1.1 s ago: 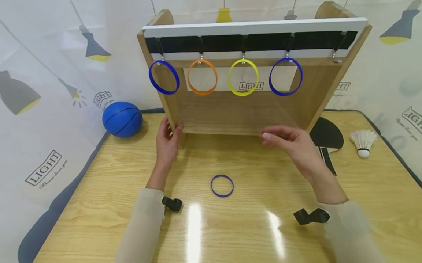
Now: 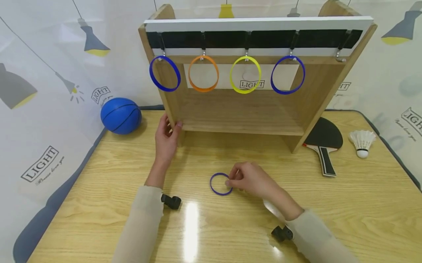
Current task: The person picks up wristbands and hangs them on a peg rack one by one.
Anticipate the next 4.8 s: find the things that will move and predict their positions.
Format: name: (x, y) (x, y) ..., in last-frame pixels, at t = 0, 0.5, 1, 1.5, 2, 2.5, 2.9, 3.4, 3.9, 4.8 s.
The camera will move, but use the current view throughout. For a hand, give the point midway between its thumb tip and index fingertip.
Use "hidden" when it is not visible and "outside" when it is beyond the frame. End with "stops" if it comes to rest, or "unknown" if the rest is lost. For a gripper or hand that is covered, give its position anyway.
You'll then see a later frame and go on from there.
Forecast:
blue silicone wristband: (222, 184) (221, 184) (224, 189) (225, 190) (230, 182) (247, 157) (279, 126) (333, 75) stops
right hand: (229, 180) (231, 180) (232, 179) (232, 183) (235, 174) (256, 150) (292, 124) (348, 76) (349, 77) (344, 84)

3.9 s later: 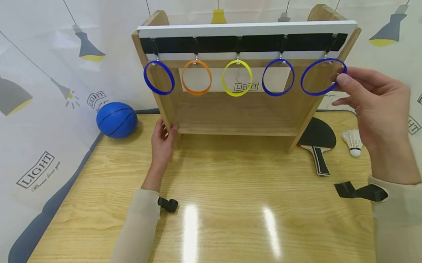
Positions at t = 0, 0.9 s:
right hand: (337, 78) (332, 85)

